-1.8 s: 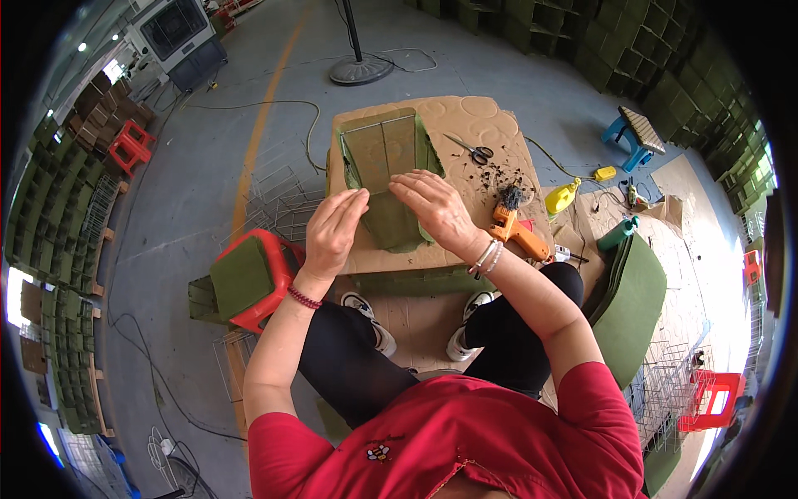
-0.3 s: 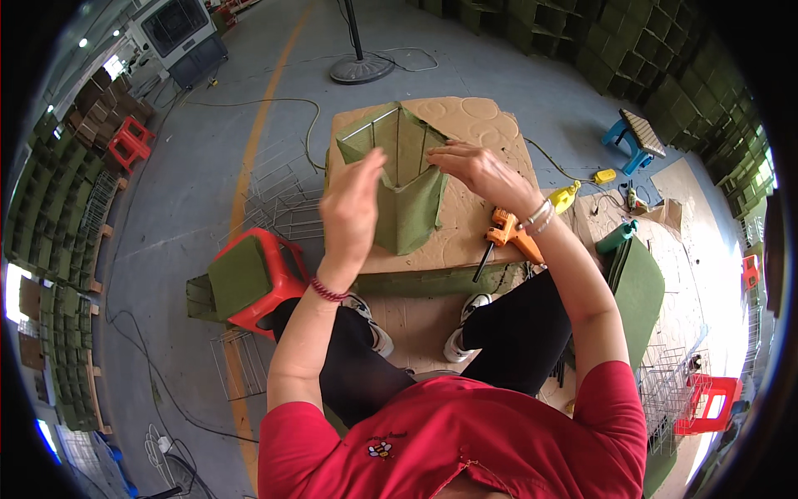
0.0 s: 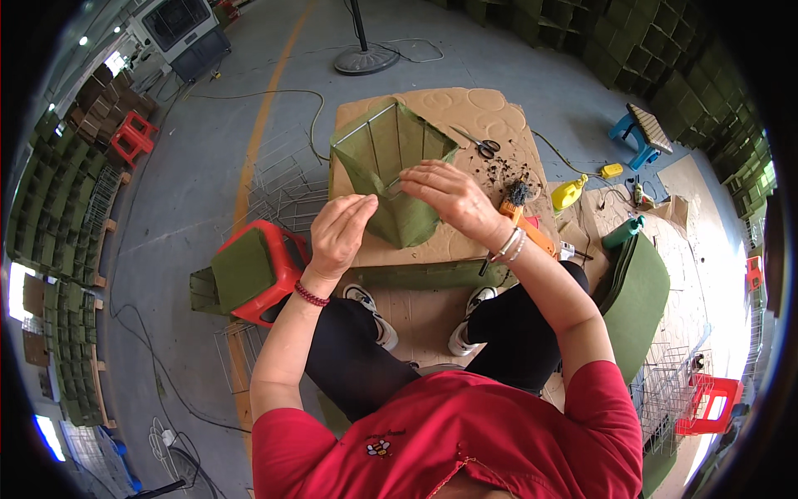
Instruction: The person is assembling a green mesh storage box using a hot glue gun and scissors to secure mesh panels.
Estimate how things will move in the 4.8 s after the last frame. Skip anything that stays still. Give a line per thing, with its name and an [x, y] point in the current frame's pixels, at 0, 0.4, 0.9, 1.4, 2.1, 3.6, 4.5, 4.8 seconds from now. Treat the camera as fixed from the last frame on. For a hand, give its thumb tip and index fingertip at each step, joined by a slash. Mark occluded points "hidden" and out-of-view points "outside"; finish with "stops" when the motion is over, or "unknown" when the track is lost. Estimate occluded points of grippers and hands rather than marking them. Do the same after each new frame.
left hand: [366, 205]/[372, 198] [379, 206]/[385, 196] [386, 205]/[395, 180] [404, 203]/[411, 176] [390, 197]/[402, 183] [375, 199]/[386, 175] [380, 180]/[389, 162] [363, 192]/[370, 168]
right hand: [427, 199]/[409, 179] [413, 201]/[402, 188] [419, 198]/[406, 184] [438, 218]/[423, 203] [415, 233]/[405, 213] [416, 203]/[412, 183] [419, 204]/[416, 198] [411, 202]/[406, 189]

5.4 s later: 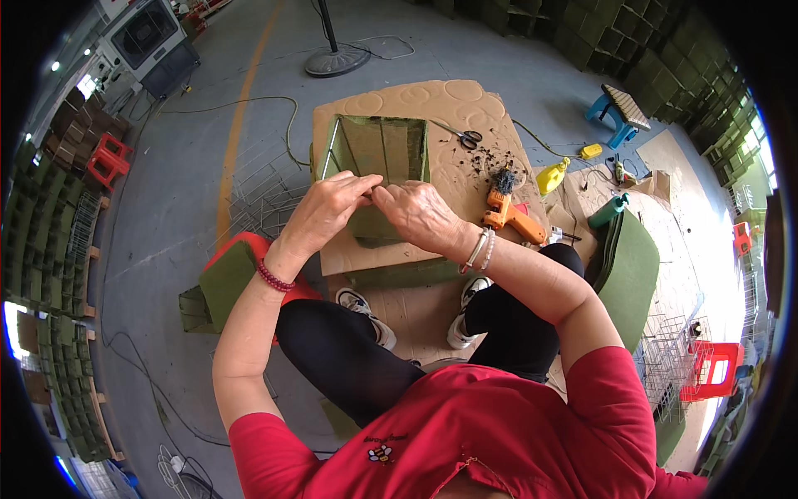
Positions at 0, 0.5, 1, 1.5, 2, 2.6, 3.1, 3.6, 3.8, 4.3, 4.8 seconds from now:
green mesh box with wire frame: [375, 172] [375, 187] [418, 212] [418, 218] [422, 222] [416, 226] [413, 223] stops
left hand: [361, 200]/[378, 175] [366, 236]/[393, 206] [441, 271]/[470, 239] [453, 276]/[481, 247] [459, 278]/[486, 251] [457, 279]/[479, 255] [453, 281]/[476, 252] [454, 284]/[473, 255] [451, 283]/[470, 255] [448, 279]/[469, 253] [453, 275]/[472, 252]
right hand: [389, 209]/[386, 201] [401, 240]/[400, 226] [473, 216]/[488, 229] [475, 210]/[493, 224] [477, 194]/[492, 211] [467, 178]/[468, 168] [459, 180]/[453, 165] [444, 185]/[438, 171] [441, 181]/[439, 161] [468, 176]/[475, 168] [467, 187]/[485, 199]

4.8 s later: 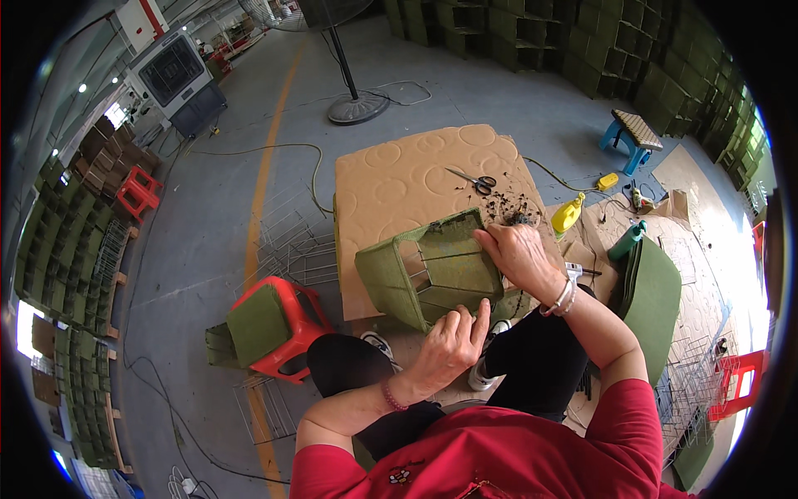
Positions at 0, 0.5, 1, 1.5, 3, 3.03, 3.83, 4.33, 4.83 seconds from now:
green mesh box with wire frame: [429, 268] [429, 270] [425, 259] [425, 256] [391, 241] [392, 242] [413, 245] [411, 233] [410, 229]
left hand: [466, 320]/[483, 298] [464, 325]/[483, 300] [453, 321]/[462, 291] [440, 318]/[462, 282] [332, 215]/[322, 201] [343, 206]/[328, 189] [398, 228]/[397, 205] [413, 220]/[408, 197] [413, 216]/[404, 191]
right hand: [478, 235]/[497, 245] [495, 289]/[509, 301] [480, 323]/[472, 304] [479, 320]/[473, 304] [443, 235]/[435, 230] [446, 238]/[435, 232] [454, 224]/[454, 216] [499, 226]/[505, 212] [525, 271]/[524, 243]

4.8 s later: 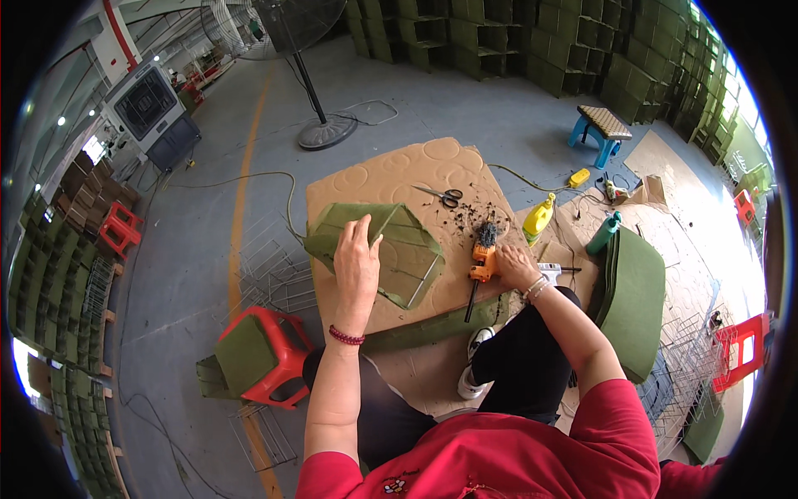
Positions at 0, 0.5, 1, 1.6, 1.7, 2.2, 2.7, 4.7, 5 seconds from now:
green mesh box with wire frame: [377, 252] [371, 253] [369, 264] [367, 274] stops
orange hot glue gun: [487, 259] [517, 226] [475, 303] [460, 351] [459, 354] [451, 360] [451, 361] [443, 369] [451, 366]
left hand: [378, 239]/[366, 216] [363, 243]/[352, 221] [365, 265]/[355, 238] [358, 289]/[349, 263] [354, 290]/[343, 264] [343, 294]/[329, 269] [345, 295]/[330, 270] [343, 292]/[326, 266] [345, 289]/[328, 263]
right hand: [500, 277]/[496, 251] [506, 242]/[511, 237] [483, 331]/[470, 314] [458, 375]/[448, 361] [457, 378]/[447, 365] [447, 388]/[448, 379] [446, 388]/[451, 382] stops

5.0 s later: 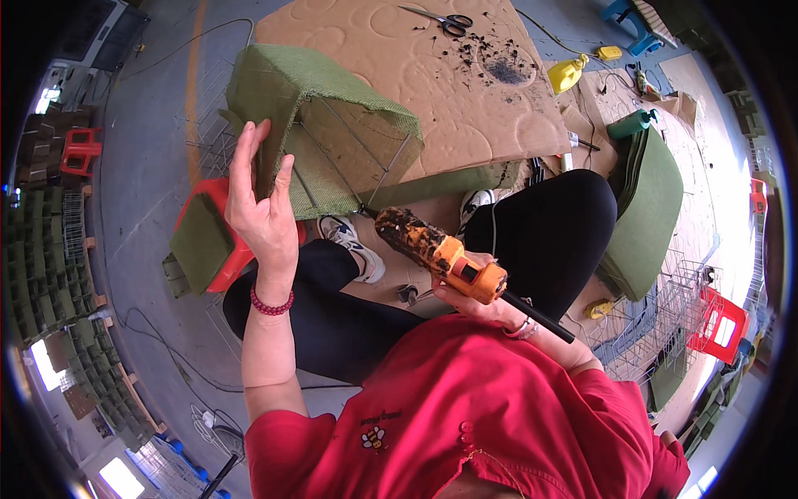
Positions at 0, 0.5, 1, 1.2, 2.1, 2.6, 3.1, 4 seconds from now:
orange hot glue gun: [443, 256] [458, 243] [469, 236] [469, 233] [476, 226] [486, 217] [487, 214] [487, 222]
left hand: [283, 156]/[250, 121] [311, 141]/[271, 98] [318, 127]/[276, 79] [321, 123]/[281, 73] [328, 116]/[279, 66] [323, 115]/[274, 66] [334, 115]/[293, 61] [341, 117]/[300, 60]
right hand: [433, 297]/[443, 284] [450, 282]/[450, 276] [458, 274]/[453, 265] [456, 272]/[454, 263] [463, 264]/[460, 255] [466, 254]/[469, 247] [473, 250]/[471, 237] [473, 261]/[471, 247]

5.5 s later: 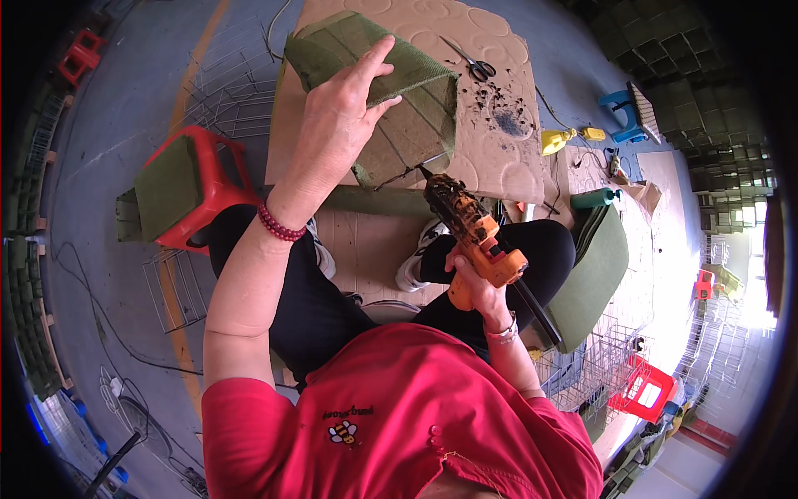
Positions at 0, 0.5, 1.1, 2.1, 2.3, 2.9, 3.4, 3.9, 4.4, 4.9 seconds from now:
green mesh box with wire frame: [374, 97] [375, 96] [381, 96] [396, 92] [395, 91] [397, 84] stops
orange hot glue gun: [474, 235] [483, 230] [484, 231] [497, 223] [496, 222] [500, 221] [499, 221] [493, 226] [502, 220] [504, 219]
left hand: [391, 100]/[393, 34] [395, 95]/[391, 29] [407, 93]/[405, 27] [442, 78]/[454, 22] [443, 79]/[453, 22] [464, 81]/[478, 27] [467, 81]/[481, 28] [463, 79]/[477, 27] [464, 73]/[478, 21] [481, 73]/[499, 34]
right hand: [452, 259]/[453, 254] [459, 252]/[459, 248] [459, 255]/[460, 250] [473, 243]/[468, 237] [473, 242]/[469, 236] [476, 238]/[473, 239] [476, 238]/[475, 236] [469, 246]/[466, 244] [479, 237]/[477, 233] [481, 236]/[481, 234]

